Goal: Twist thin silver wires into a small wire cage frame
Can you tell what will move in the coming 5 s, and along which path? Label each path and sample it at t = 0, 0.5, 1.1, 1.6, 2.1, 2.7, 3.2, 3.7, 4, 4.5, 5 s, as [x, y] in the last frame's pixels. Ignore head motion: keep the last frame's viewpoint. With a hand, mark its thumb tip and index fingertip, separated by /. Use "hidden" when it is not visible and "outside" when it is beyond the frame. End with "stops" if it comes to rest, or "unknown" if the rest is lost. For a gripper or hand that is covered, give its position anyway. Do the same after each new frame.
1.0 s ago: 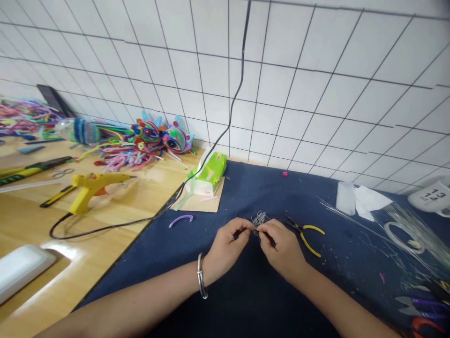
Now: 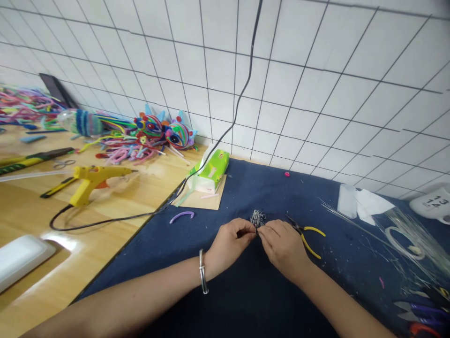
small silver wire cage frame: [257, 222] [258, 221] [257, 223] [258, 222] [260, 222] [259, 224] [260, 231] [259, 228] stops
right hand: [265, 234]/[260, 233] [264, 233]/[257, 233] [264, 231]/[260, 236] [267, 224]/[263, 228] [267, 225]/[264, 229] [270, 228]/[266, 234] [266, 227]/[260, 227] [266, 228]/[260, 232] [264, 230]/[257, 232] stops

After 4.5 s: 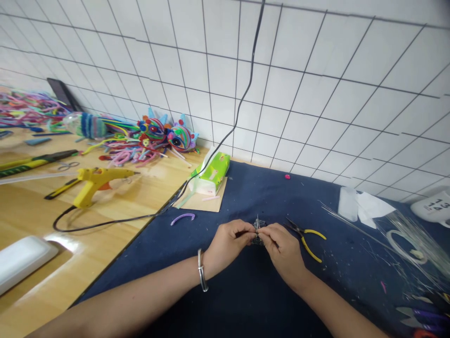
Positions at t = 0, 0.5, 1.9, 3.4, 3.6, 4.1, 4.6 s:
small silver wire cage frame: [258, 231] [257, 230] [258, 246] stops
left hand: [254, 234]/[257, 237] [252, 234]/[253, 239] [254, 237]/[255, 241] [251, 240]/[256, 244] [249, 238]/[251, 242] [251, 240]/[253, 244] [256, 246]/[260, 251]
right hand: [264, 234]/[257, 233] [263, 235]/[255, 233] [267, 238]/[263, 240] [267, 235]/[265, 239] [268, 234]/[268, 237] [266, 243]/[259, 240] [269, 246]/[264, 244]

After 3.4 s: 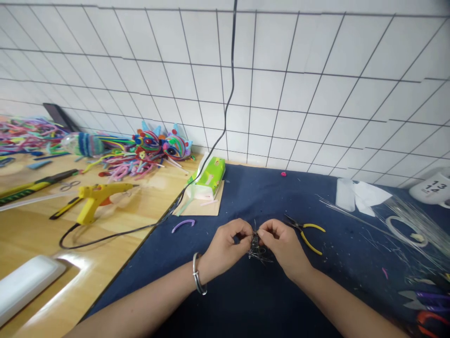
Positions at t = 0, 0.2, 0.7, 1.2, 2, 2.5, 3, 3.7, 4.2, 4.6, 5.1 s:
small silver wire cage frame: [256, 246] [255, 243] [254, 246] [256, 245] [259, 247] [256, 255] [253, 260] [252, 257] [251, 254] [252, 254] [254, 257]
left hand: [248, 239]/[252, 242] [245, 236]/[248, 240] [247, 239]/[250, 242] [252, 244]/[256, 248] [258, 240]/[258, 237] [256, 241]/[254, 240] [254, 237]/[256, 241] [251, 236]/[253, 239] stops
right hand: [262, 232]/[261, 236] [263, 231]/[263, 234] [262, 240]/[255, 238] [265, 243]/[260, 241] [262, 236]/[262, 239] [259, 238]/[261, 242] [258, 236]/[258, 240] [259, 236]/[256, 238] [258, 236]/[256, 236] [261, 235]/[255, 236] [263, 235]/[257, 239]

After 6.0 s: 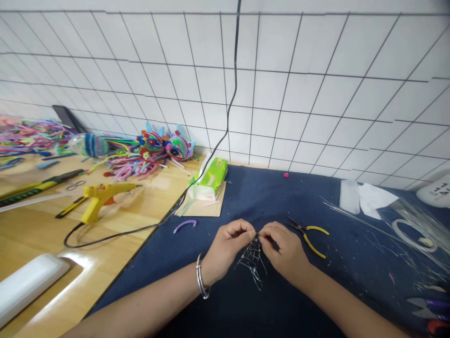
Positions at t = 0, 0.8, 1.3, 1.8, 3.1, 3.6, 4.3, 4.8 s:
small silver wire cage frame: [252, 256] [253, 255] [252, 254] [256, 255] [256, 247] [258, 250] [248, 263] [250, 271]
left hand: [255, 233]/[254, 238] [251, 233]/[250, 237] [249, 228]/[247, 235] [257, 255]/[251, 244] [253, 236]/[249, 239] [251, 245]/[262, 237] [256, 232]/[262, 233] [255, 251]/[260, 250]
right hand: [265, 238]/[262, 242] [267, 242]/[264, 244] [265, 243]/[261, 248] [265, 246]/[262, 251] [270, 237]/[267, 241] [267, 241]/[265, 246] [254, 261]/[254, 262] [262, 248]/[260, 250]

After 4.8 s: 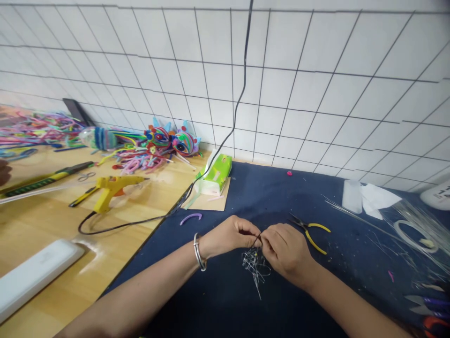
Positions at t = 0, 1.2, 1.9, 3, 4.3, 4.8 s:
small silver wire cage frame: [255, 262] [258, 254] [258, 252] [260, 252] [265, 257] [263, 258]
left hand: [260, 243]/[264, 243] [258, 235]/[260, 245] [247, 229]/[249, 237] [248, 220]/[246, 226] [257, 227]/[255, 234] [258, 229]/[256, 233]
right hand: [266, 241]/[264, 243] [262, 242]/[259, 240] [260, 240]/[255, 240] [261, 240]/[256, 241] [258, 243]/[255, 245] [264, 239]/[259, 232]

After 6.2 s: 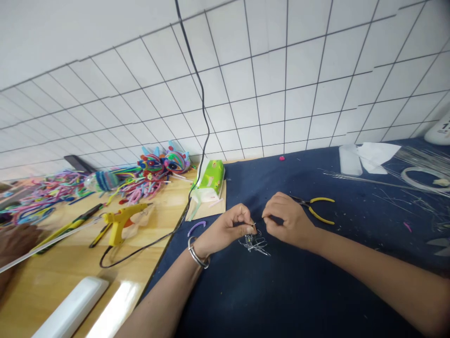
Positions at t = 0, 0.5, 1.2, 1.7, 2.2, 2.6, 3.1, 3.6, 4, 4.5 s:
small silver wire cage frame: [254, 241] [255, 228] [262, 212] [262, 216] [257, 216] [256, 214] [258, 218] [259, 222] stops
left hand: [254, 228]/[250, 224] [252, 224]/[256, 230] [253, 216]/[257, 223] [259, 223]/[260, 227] [253, 222]/[254, 225] [251, 223]/[255, 224] [254, 216]/[256, 222] [259, 219]/[259, 223] [257, 221]/[260, 225] [256, 223]/[260, 228]
right hand: [270, 217]/[266, 223] [265, 224]/[262, 229] [264, 224]/[259, 225] [260, 242]/[257, 242] [263, 225]/[258, 227] [263, 223]/[259, 225] [266, 222]/[260, 226] [267, 219]/[262, 223] [265, 221]/[263, 227] [266, 221]/[267, 221]

